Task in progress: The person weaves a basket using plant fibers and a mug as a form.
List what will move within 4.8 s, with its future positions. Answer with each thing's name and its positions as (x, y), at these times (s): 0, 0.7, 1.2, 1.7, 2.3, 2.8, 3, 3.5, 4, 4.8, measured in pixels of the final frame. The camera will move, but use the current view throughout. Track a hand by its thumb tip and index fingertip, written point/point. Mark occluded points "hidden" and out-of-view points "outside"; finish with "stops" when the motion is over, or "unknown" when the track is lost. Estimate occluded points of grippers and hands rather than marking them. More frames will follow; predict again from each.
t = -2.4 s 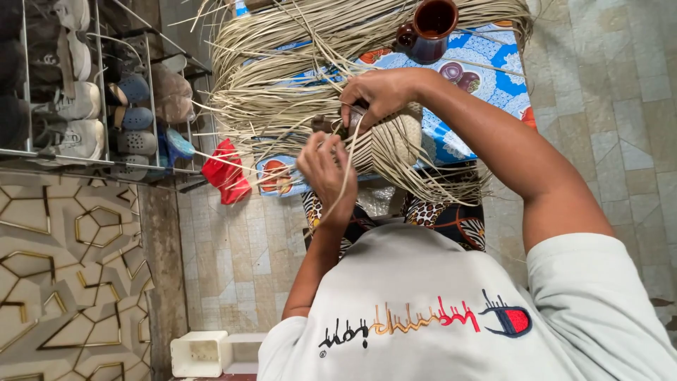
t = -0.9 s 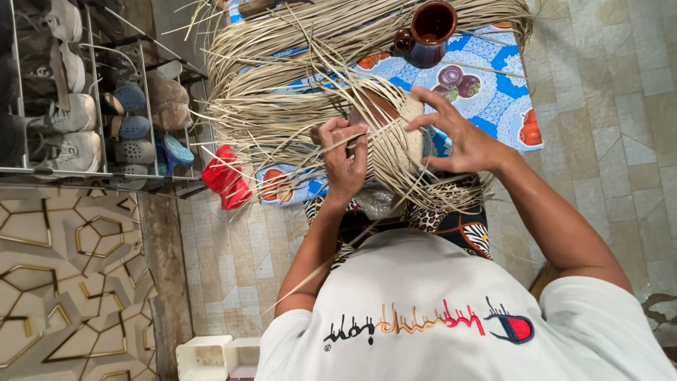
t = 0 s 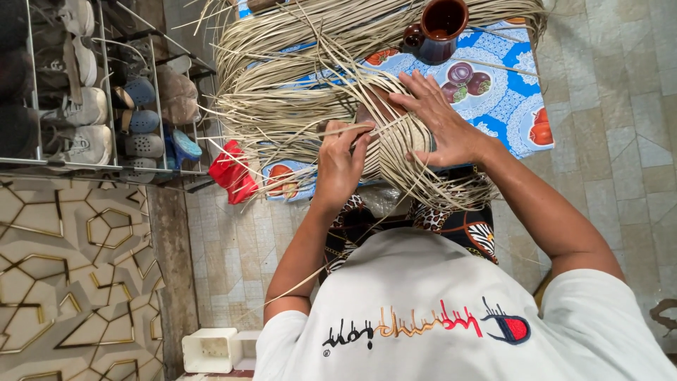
partly woven straw basket on a mug form: (398, 133) (394, 138) (391, 143) stops
left hand: (366, 137)/(374, 129) (364, 140)/(367, 131) (366, 142)/(368, 133) (373, 138)/(365, 134) (375, 137)/(348, 107) (373, 134)/(369, 113) (372, 130)/(367, 115) stops
right hand: (404, 161)/(389, 96) (384, 145)/(377, 107) (371, 137)/(375, 131) (381, 153)/(377, 143) (370, 121)/(372, 118) (363, 109)/(365, 100) (371, 120)/(367, 111) (368, 135)/(376, 134) (381, 148)/(376, 140) (370, 119)/(370, 107)

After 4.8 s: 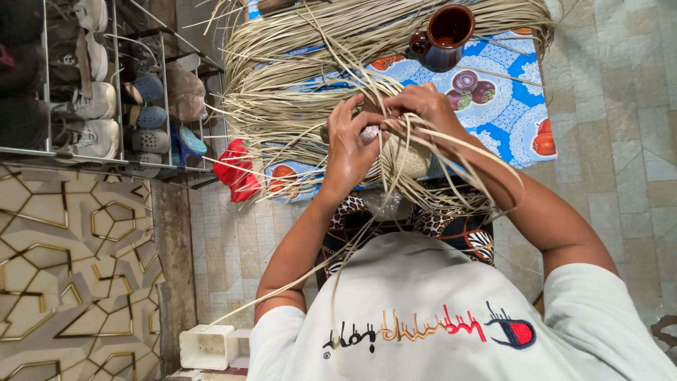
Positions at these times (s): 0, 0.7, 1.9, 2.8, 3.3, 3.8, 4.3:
left hand: (387, 138)/(384, 123) (386, 139)/(378, 123) (383, 132)/(370, 116) (378, 130)/(371, 111) (383, 132)/(368, 113) (381, 133)/(370, 117) (381, 132)/(384, 120)
right hand: (385, 123)/(385, 112) (399, 143)/(394, 139) (392, 124)/(392, 125) (381, 104)/(385, 109) (362, 90)/(364, 69) (351, 86)/(358, 92) (389, 83)/(393, 88)

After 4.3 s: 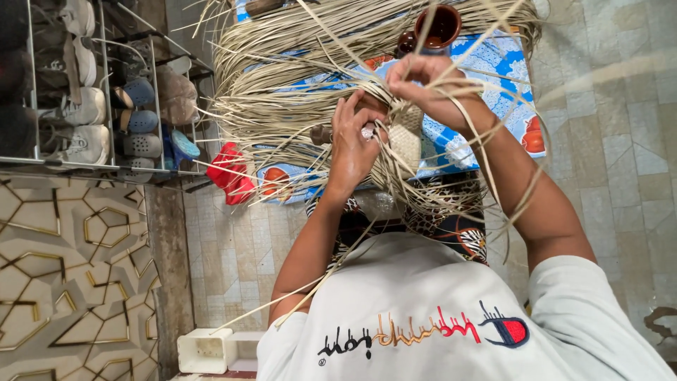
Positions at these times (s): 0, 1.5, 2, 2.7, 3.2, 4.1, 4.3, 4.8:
partly woven straw basket on a mug form: (394, 143) (394, 147) (394, 148) (400, 144) (412, 142) (418, 153) stops
left hand: (382, 135)/(384, 122) (386, 131)/(384, 128) (390, 132)/(382, 126) (379, 114)/(385, 114) (349, 54)/(335, 58) (419, 118)/(412, 116) (421, 119)/(412, 123) (427, 118)/(408, 120)
right hand: (389, 85)/(394, 90) (407, 132)/(402, 131) (412, 127)/(406, 96) (405, 133)/(398, 136) (501, 208)/(507, 193) (416, 149)/(429, 121) (405, 155)/(425, 121) (402, 156)/(425, 122)

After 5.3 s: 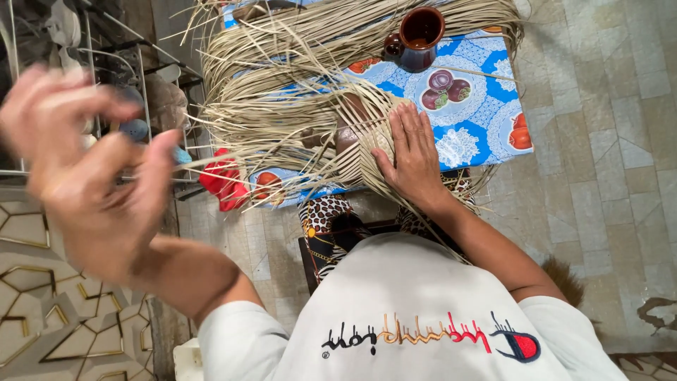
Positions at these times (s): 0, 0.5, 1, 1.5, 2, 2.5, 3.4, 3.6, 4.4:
left hand: (175, 127)/(141, 163) (343, 122)/(346, 110) (356, 128)/(360, 122) (346, 139)/(335, 129) (346, 136)/(326, 122) (348, 138)/(331, 117) (346, 138)/(330, 108) stops
right hand: (372, 148)/(390, 113) (374, 145)/(386, 112) (376, 147)/(383, 113) (369, 147)/(370, 120) (368, 146)/(362, 126) (368, 144)/(363, 124) (377, 160)/(367, 120) (359, 146)/(354, 137) (361, 144)/(353, 132)

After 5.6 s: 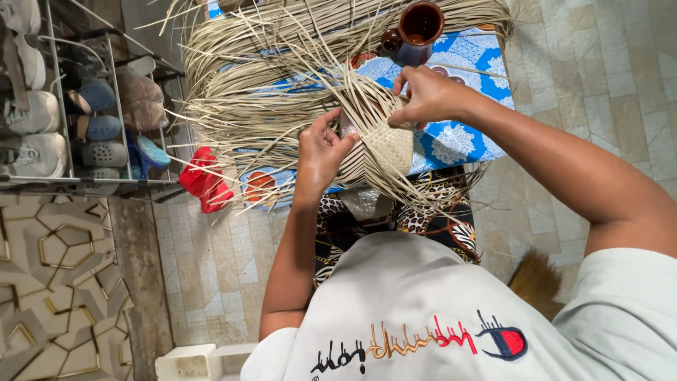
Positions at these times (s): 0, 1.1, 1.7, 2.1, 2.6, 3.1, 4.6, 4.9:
right hand: (391, 125)/(396, 97) (401, 107)/(397, 96) (387, 122)/(396, 94) (382, 124)/(397, 92) (378, 131)/(396, 93) (373, 134)/(395, 90) (358, 139)/(381, 75) (368, 139)/(384, 79)

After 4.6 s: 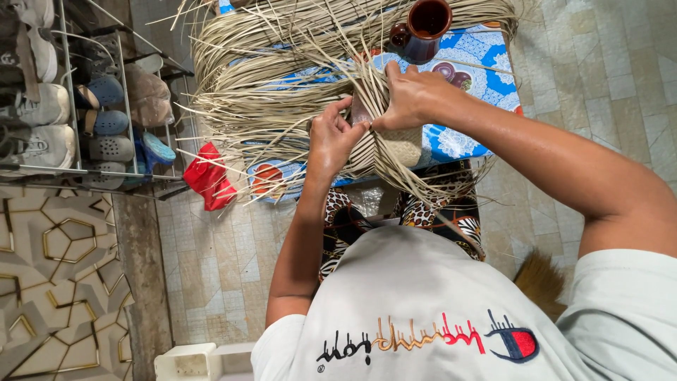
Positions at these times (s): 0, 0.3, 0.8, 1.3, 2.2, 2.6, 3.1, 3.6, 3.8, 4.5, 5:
partly woven straw basket on a mug form: (391, 131) (391, 132) (392, 135) (390, 137) (389, 134) (383, 136) (380, 131) (382, 128) (380, 127) (381, 125) (376, 122)
left hand: (366, 122)/(349, 97) (366, 122)/(347, 97) (347, 129)/(343, 132) (338, 139)/(341, 157) (336, 129)/(335, 123) (334, 121)/(339, 129) (342, 120)/(335, 142) (360, 122)/(334, 141) (361, 121)/(340, 125) (361, 126)/(336, 112) (356, 122)/(333, 112)
right hand: (366, 130)/(388, 68) (376, 130)/(392, 72) (395, 148)/(380, 97) (369, 141)/(365, 144) (400, 164)/(401, 91) (371, 147)/(353, 129) (320, 72)/(317, 67) unknown

